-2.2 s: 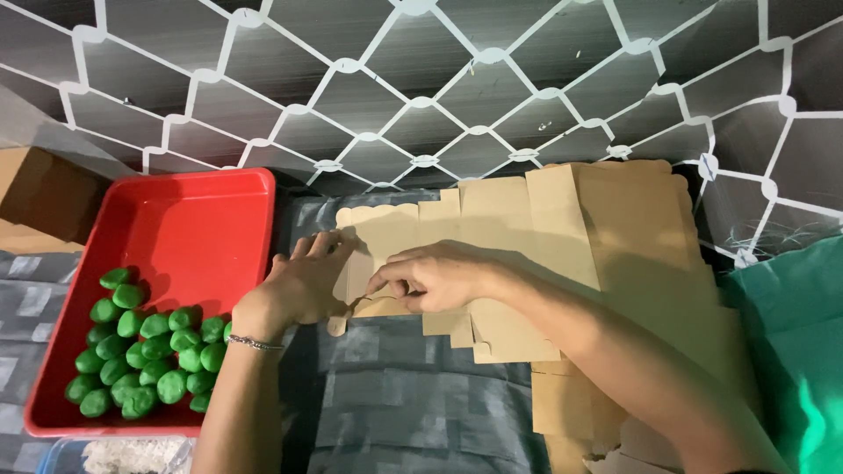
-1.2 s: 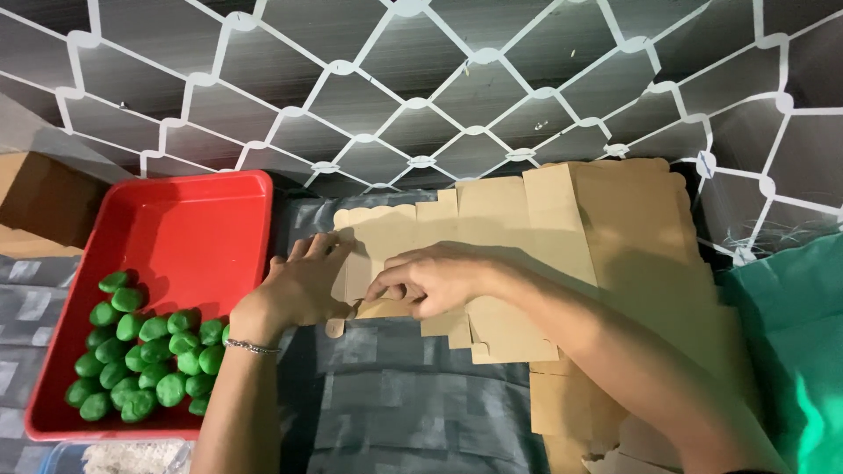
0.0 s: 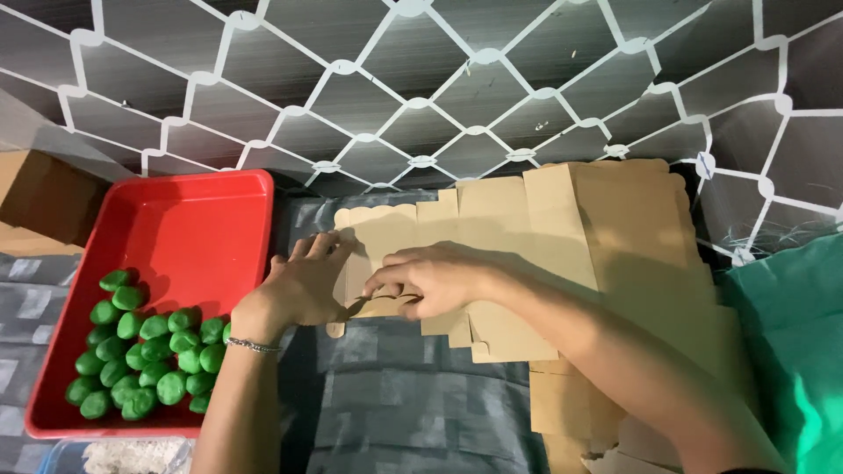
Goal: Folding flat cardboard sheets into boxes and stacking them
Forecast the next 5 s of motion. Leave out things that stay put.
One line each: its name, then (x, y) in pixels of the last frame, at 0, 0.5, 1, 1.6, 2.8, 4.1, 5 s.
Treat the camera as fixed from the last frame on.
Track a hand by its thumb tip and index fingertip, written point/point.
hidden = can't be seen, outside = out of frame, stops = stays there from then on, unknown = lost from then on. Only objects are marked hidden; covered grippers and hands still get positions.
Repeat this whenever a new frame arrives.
left hand: (360, 316)/(352, 254) (359, 308)/(353, 249) (352, 301)/(352, 250) (352, 317)/(352, 250) (361, 310)/(355, 248) (354, 321)/(354, 249) (357, 294)/(356, 250)

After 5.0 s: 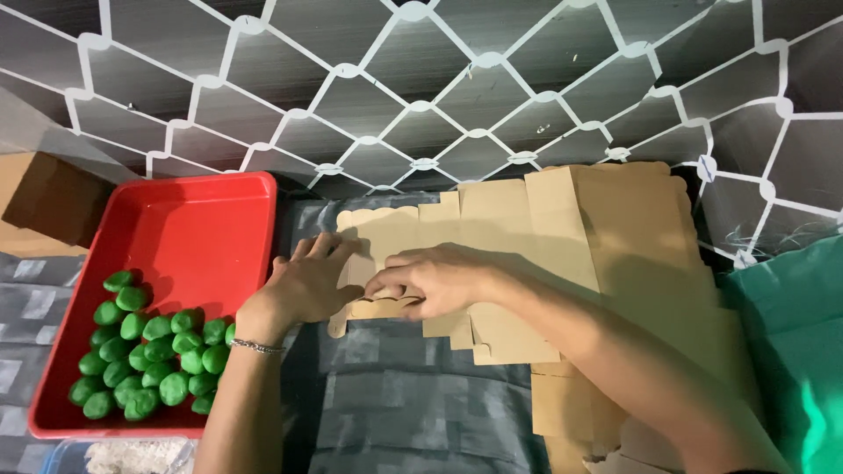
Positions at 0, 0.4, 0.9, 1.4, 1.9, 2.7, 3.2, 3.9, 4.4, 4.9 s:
light tan die-cut cardboard sheet: (462, 261) (462, 261) (449, 265) stops
left hand: (358, 295)/(358, 252) (360, 320)/(358, 253) (346, 330)/(342, 257) (366, 342)/(373, 272) (382, 331)/(371, 305) (398, 323)/(395, 301) (404, 316)/(395, 299) (404, 315)/(395, 297) (409, 317)/(401, 307) (407, 312)/(387, 303)
right hand: (400, 316)/(379, 298) (393, 298)/(380, 278) (444, 366)/(419, 288) (451, 304)/(443, 288) (443, 302)/(454, 299) (424, 319)/(429, 301) (417, 321)/(425, 301) (423, 322)/(420, 301) (428, 319)/(423, 300) (428, 326)/(427, 305)

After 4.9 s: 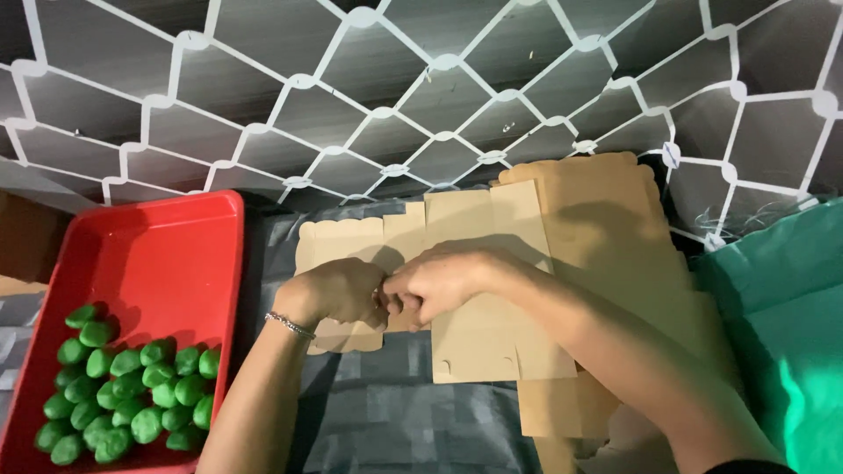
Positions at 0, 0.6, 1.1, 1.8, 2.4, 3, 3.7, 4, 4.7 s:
left hand: (389, 321)/(368, 313) (396, 328)/(381, 311) (396, 329)/(385, 312) (392, 328)/(382, 311) (405, 322)/(379, 308) (391, 329)/(373, 314) (400, 325)/(373, 317) (413, 314)/(374, 320) (401, 331)/(378, 320)

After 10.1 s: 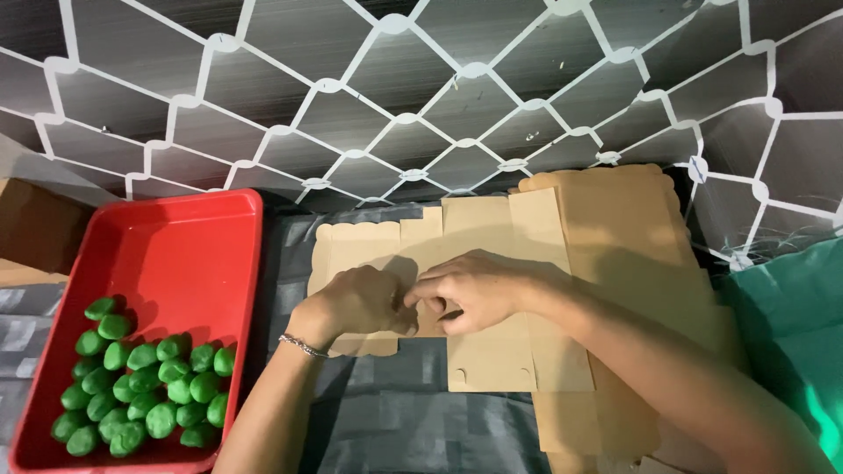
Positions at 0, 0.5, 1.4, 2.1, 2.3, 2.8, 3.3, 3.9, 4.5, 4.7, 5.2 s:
right hand: (439, 328)/(436, 312) (428, 334)/(426, 313) (436, 333)/(415, 307) (433, 331)/(431, 311) (431, 330)/(429, 311) (433, 331)/(434, 311) (439, 328)/(436, 315) (438, 337)/(432, 315) stops

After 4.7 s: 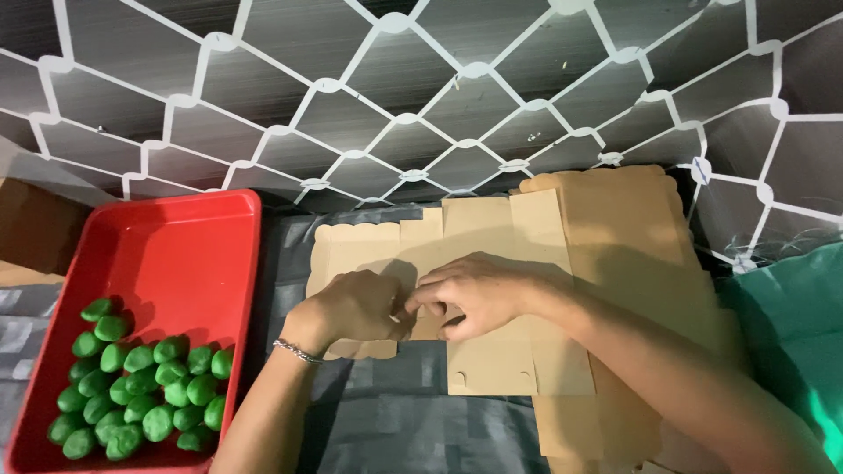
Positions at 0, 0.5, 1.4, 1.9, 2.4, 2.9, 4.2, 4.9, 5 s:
left hand: (407, 337)/(391, 320) (412, 337)/(394, 320) (412, 333)/(390, 319) (416, 335)/(390, 318) (429, 332)/(396, 319) (410, 336)/(394, 320) stops

